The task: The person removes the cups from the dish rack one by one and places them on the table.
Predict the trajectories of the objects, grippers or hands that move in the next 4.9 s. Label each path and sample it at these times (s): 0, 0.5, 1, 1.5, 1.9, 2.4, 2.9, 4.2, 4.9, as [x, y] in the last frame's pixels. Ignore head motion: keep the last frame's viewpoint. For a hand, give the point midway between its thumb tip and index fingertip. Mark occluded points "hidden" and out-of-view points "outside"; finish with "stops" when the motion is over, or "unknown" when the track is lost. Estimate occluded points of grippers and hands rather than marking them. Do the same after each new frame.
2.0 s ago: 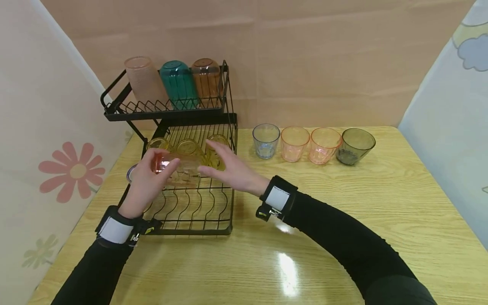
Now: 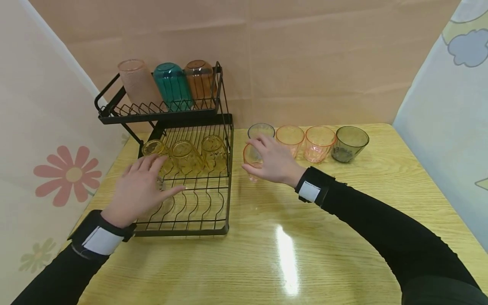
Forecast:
clear pink cup: [255, 160] [256, 165] [259, 169] stops
clear blue-rimmed cup: [133, 181] [133, 181] [133, 181] [133, 181] [133, 181] [133, 181] [147, 185] [135, 173] [182, 167]
left hand: [175, 174] [141, 158] [134, 158] [140, 162] [147, 167] [149, 170] [152, 176] [138, 164] [181, 162]
right hand: [247, 153] [249, 161] [251, 157] [257, 126] [251, 122] [239, 133] [220, 152] [190, 175] [215, 148]

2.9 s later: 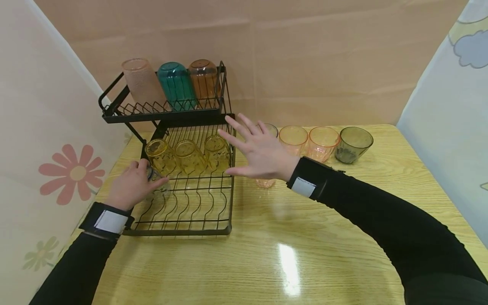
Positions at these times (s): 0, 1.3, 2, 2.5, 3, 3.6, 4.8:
clear blue-rimmed cup: [153, 185] [142, 172] [191, 167] [203, 170] [241, 170] [299, 168] [294, 172]
left hand: [155, 175] [141, 163] [185, 161] [201, 165] [210, 176] [209, 167] [219, 139]
right hand: [224, 151] [194, 175] [218, 148] [217, 152] [247, 149] [299, 158] [293, 162]

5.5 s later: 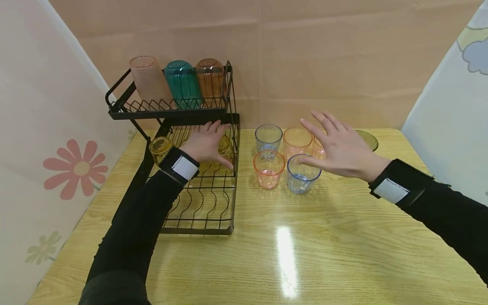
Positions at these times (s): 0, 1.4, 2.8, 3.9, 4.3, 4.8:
clear yellow cup: [223, 151] [224, 149] [196, 160] [229, 170] [264, 170] [311, 155]
left hand: [233, 145] [232, 146] [192, 156] [222, 172] [220, 181] [199, 175]
right hand: [307, 140] [258, 160] [226, 152] [240, 149] [267, 147] [314, 133]

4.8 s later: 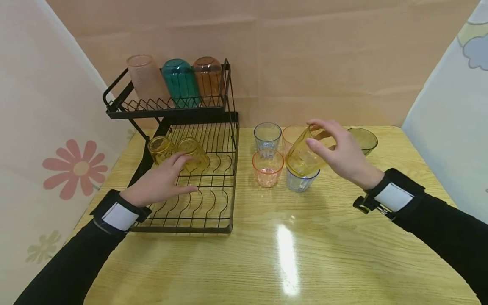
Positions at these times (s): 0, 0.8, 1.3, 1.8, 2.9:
clear yellow cup: [307, 152] [346, 157] [337, 168] [334, 172] [334, 179]
left hand: [198, 174] [175, 148] [173, 138] [177, 135] [203, 136]
right hand: [312, 131] [346, 145] [334, 160] [330, 162] [307, 137]

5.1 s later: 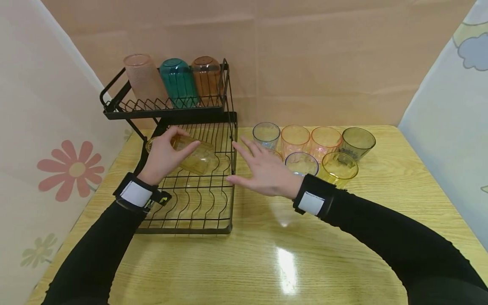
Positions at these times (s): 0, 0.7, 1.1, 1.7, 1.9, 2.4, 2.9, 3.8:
clear yellow cup: [194, 156] [229, 154] [248, 159] [262, 157] [272, 158] [324, 150] [359, 145] [385, 153]
left hand: [196, 140] [227, 143] [249, 150] [260, 153] [259, 161] [233, 168] [212, 162] [172, 139]
right hand: [234, 159] [268, 139] [273, 136] [275, 141] [283, 139] [326, 130] [359, 132] [385, 142]

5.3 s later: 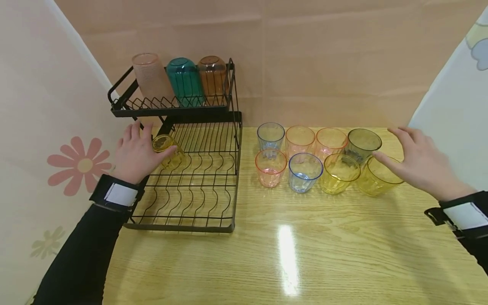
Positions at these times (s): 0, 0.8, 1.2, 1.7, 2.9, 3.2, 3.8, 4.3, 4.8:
clear yellow cup: [168, 151] [168, 151] [168, 151] [168, 151] [174, 154] [177, 148] [204, 152] [233, 163] [246, 171]
left hand: [163, 134] [182, 132] [182, 136] [182, 137] [175, 140] [175, 135] [195, 138] [229, 150] [240, 166]
right hand: [391, 141] [341, 136] unknown

